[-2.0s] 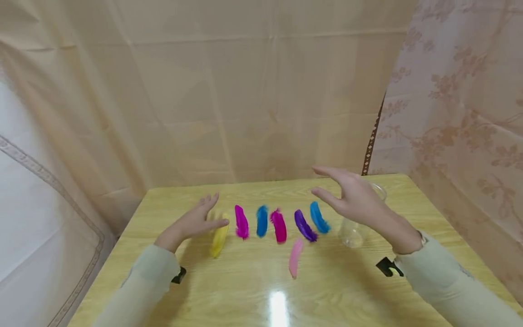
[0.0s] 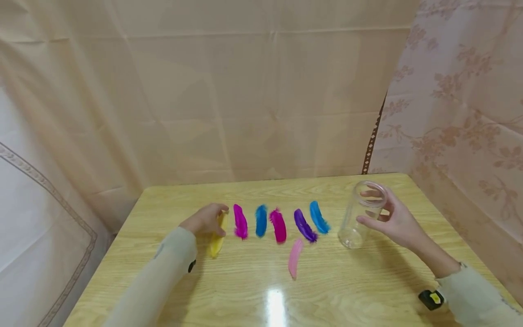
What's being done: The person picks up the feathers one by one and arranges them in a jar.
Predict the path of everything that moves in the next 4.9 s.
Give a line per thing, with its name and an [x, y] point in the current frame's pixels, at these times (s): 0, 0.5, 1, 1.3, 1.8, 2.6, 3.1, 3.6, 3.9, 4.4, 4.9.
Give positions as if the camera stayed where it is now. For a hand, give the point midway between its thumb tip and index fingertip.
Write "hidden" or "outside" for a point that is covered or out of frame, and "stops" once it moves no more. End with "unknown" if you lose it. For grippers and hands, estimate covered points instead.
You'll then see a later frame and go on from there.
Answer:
yellow feather: [218, 235] [218, 235] [219, 235] [220, 233] [223, 232] [224, 231] [226, 228] [239, 224] [247, 224] [255, 226] [266, 228]
left hand: [229, 222] [228, 221] [227, 222] [228, 221] [230, 222] [229, 221] [232, 216] [245, 210] [253, 212] [262, 212] [274, 214]

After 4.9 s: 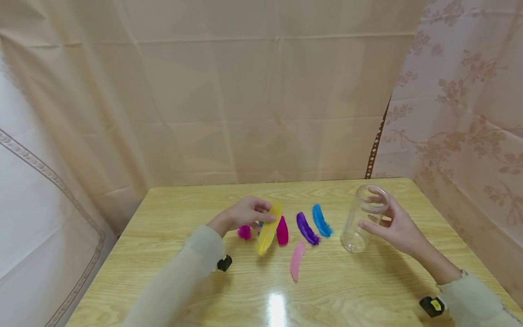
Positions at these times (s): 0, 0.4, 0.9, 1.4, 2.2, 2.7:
yellow feather: [269, 230] [278, 232] [289, 229] [305, 224] [320, 216] [330, 213]
left hand: [276, 216] [285, 218] [297, 216] [313, 211] [328, 204] [339, 200]

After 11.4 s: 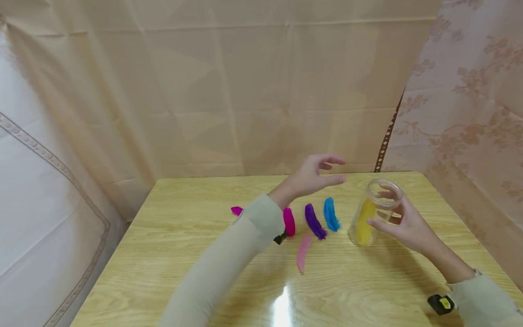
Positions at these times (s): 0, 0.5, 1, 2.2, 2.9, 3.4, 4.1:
magenta feather: [239, 212] [239, 212] [239, 212] [247, 212] [249, 214] [251, 215] [253, 217]
left hand: [346, 172] [291, 177] [253, 194] [240, 210] [241, 213] stops

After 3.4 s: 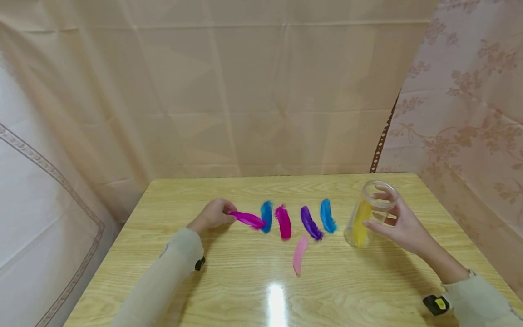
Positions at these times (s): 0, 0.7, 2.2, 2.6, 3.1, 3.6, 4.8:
magenta feather: [248, 219] [250, 220] [244, 201] [245, 199] [248, 198] [241, 193] [250, 195]
left hand: [237, 217] [236, 218] [237, 202] [239, 198] [239, 191] [236, 189] [249, 185]

